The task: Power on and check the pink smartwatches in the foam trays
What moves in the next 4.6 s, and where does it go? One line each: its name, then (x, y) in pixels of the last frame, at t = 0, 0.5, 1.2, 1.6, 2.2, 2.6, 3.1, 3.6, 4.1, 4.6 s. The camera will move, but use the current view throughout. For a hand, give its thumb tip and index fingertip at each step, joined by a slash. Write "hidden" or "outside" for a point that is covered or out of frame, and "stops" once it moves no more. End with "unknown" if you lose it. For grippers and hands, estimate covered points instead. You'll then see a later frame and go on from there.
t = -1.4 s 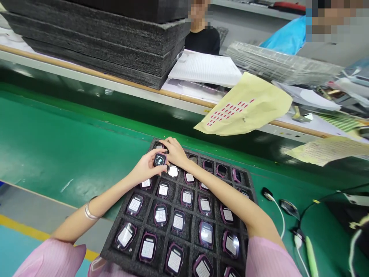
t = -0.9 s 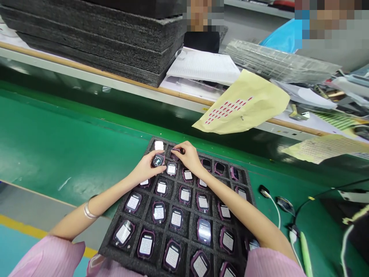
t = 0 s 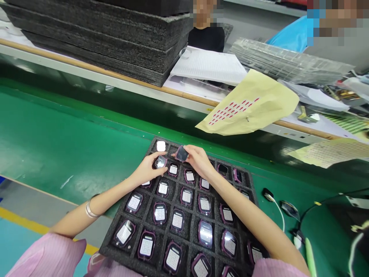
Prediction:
pink smartwatch: (160, 162) (162, 169) (163, 169) (163, 170) (164, 170) (163, 171) (162, 171) (163, 172) (159, 166) (167, 168)
pink smartwatch: (182, 154) (185, 172) (186, 178) (189, 176) (187, 177) (189, 176) (189, 177) (190, 177) (193, 174) (189, 176)
left hand: (166, 168)/(167, 153) (166, 175)/(173, 158) (169, 175)/(174, 160) (167, 176)/(174, 162) (169, 176)/(174, 160) (166, 176)/(174, 165) (166, 174)/(172, 162) (166, 176)/(174, 164) (164, 170)/(170, 159) (172, 177)/(173, 160)
right hand: (184, 146)/(177, 152) (191, 170)/(182, 161) (190, 175)/(183, 166) (192, 178)/(185, 166) (191, 178)/(184, 166) (191, 180)/(186, 167) (192, 183)/(187, 170) (191, 181)/(186, 168) (195, 181)/(191, 166) (194, 175)/(186, 166)

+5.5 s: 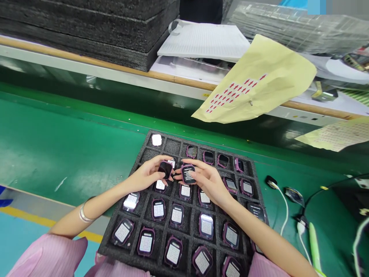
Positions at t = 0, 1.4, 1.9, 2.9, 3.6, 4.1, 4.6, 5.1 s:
pink smartwatch: (165, 170) (161, 164) (177, 166) (175, 175) (174, 176) (173, 173) (171, 170) (176, 167)
pink smartwatch: (189, 174) (176, 148) stops
pink smartwatch: (191, 152) (189, 150) (204, 165) (203, 179) (203, 181) (202, 180) (207, 180) (200, 175)
left hand: (166, 174)/(173, 159) (168, 169)/(172, 158) (184, 171)/(185, 155) (179, 179)/(186, 165) (179, 180)/(184, 169) (178, 178)/(184, 166) (176, 176)/(181, 164) (178, 173)/(182, 157)
right hand: (189, 172)/(183, 160) (185, 154)/(188, 149) (209, 161)/(198, 155) (210, 180)/(199, 166) (208, 182)/(197, 170) (206, 181)/(196, 169) (209, 181)/(200, 168) (205, 172)/(195, 163)

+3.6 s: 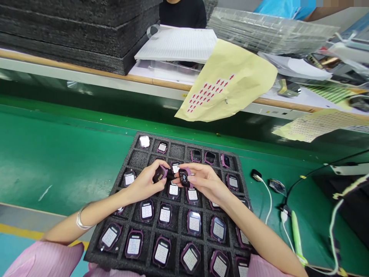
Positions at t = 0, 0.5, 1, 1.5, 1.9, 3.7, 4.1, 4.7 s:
pink smartwatch: (159, 174) (158, 171) (156, 169) (161, 165) (162, 169) (166, 157) (168, 162) (164, 171)
pink smartwatch: (184, 177) (184, 175) (188, 175) (183, 171) (186, 171) (179, 151) stops
pink smartwatch: (196, 156) (196, 156) (196, 156) (196, 156) (196, 156) hidden (191, 161) (190, 175)
left hand: (164, 178)/(169, 167) (163, 176)/(169, 164) (161, 175)/(166, 162) (163, 171)/(167, 155) (162, 174)/(168, 158) (175, 172)/(176, 152) (176, 170)/(176, 152) (170, 175)/(176, 162)
right hand: (188, 177)/(179, 166) (187, 176)/(179, 165) (189, 176)/(182, 164) (188, 168)/(179, 160) (189, 169)/(182, 159) unknown

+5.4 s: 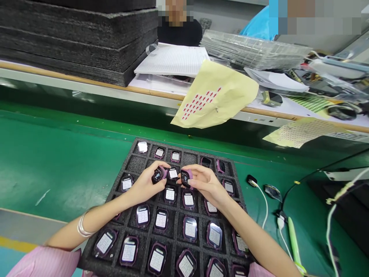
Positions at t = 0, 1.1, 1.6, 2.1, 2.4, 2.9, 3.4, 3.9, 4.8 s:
pink smartwatch: (186, 178) (187, 180) (185, 175) (186, 178) (186, 179) (191, 160) stops
pink smartwatch: (206, 162) (206, 162) (206, 162) (206, 162) (206, 162) (205, 162) (205, 162) (189, 168) (186, 182)
left hand: (163, 180)/(169, 169) (163, 181)/(168, 170) (164, 176)/(168, 161) (164, 179)/(171, 165) (164, 180)/(171, 165) (165, 180)/(171, 165) (167, 184)/(169, 170) (167, 185)/(170, 171) (163, 185)/(169, 174)
right hand: (188, 181)/(183, 168) (188, 184)/(184, 171) (190, 170)/(183, 163) (188, 176)/(183, 166) (186, 178)/(182, 167) (187, 167)/(188, 154) (201, 162)/(204, 159) (196, 167)/(189, 157) (190, 185)/(183, 171)

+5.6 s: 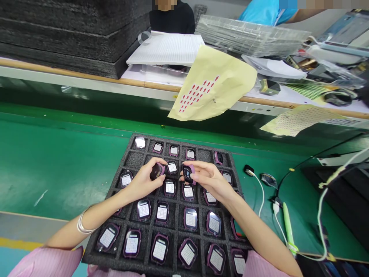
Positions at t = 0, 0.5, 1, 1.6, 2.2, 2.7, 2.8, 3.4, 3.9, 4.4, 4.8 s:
pink smartwatch: (157, 171) (156, 170) (153, 170) (162, 171) (164, 175) (163, 174) (163, 174) (162, 174) (158, 172) (162, 173) (170, 173)
pink smartwatch: (189, 173) (188, 172) (191, 175) (187, 170) (188, 174) (201, 155) (209, 150) (207, 157) stops
pink smartwatch: (219, 158) (219, 158) (219, 158) (219, 158) (219, 158) (220, 157) (220, 157) (221, 157) (215, 155) (197, 174) (197, 174)
left hand: (162, 175)/(166, 164) (160, 174)/(166, 164) (159, 174)/(162, 165) (163, 175)/(169, 161) (164, 178)/(172, 165) (165, 178)/(170, 164) (165, 178)/(171, 165) (168, 178)/(170, 164) (165, 177)/(167, 166) (170, 178)/(170, 166) (176, 177)/(179, 167)
right hand: (190, 175)/(183, 162) (190, 173)/(183, 162) (192, 175)/(185, 164) (190, 171)/(183, 157) (188, 173)/(183, 161) (197, 161)/(199, 149) (202, 155)/(206, 147) (216, 155)/(218, 155) (217, 150)/(211, 150) (205, 175)/(194, 160) (203, 172)/(191, 162)

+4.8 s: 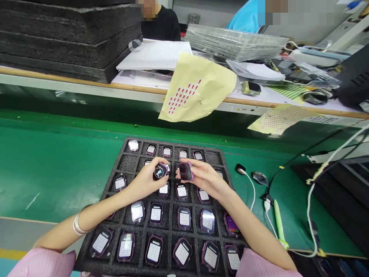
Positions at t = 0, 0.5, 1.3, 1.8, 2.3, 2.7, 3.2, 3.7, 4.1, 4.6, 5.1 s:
pink smartwatch: (160, 172) (159, 172) (155, 171) (153, 172) (153, 170) (161, 174) (163, 175) (159, 173) (156, 175) (156, 175) (154, 171)
left hand: (166, 175)/(169, 165) (163, 177)/(168, 169) (162, 173)/(164, 164) (158, 175)/(162, 166) (161, 174)/(162, 163) (162, 178)/(169, 163) (163, 178)/(170, 164) (164, 182)/(167, 165) (159, 180)/(165, 169) (160, 179)/(166, 167) (158, 175)/(162, 165)
right hand: (191, 168)/(181, 160) (195, 171)/(185, 162) (188, 170)/(180, 161) (187, 169)/(179, 161) (186, 172)/(179, 163) (186, 169)/(178, 160) (184, 173)/(178, 161) (179, 189)/(176, 162) (181, 182)/(177, 161) stops

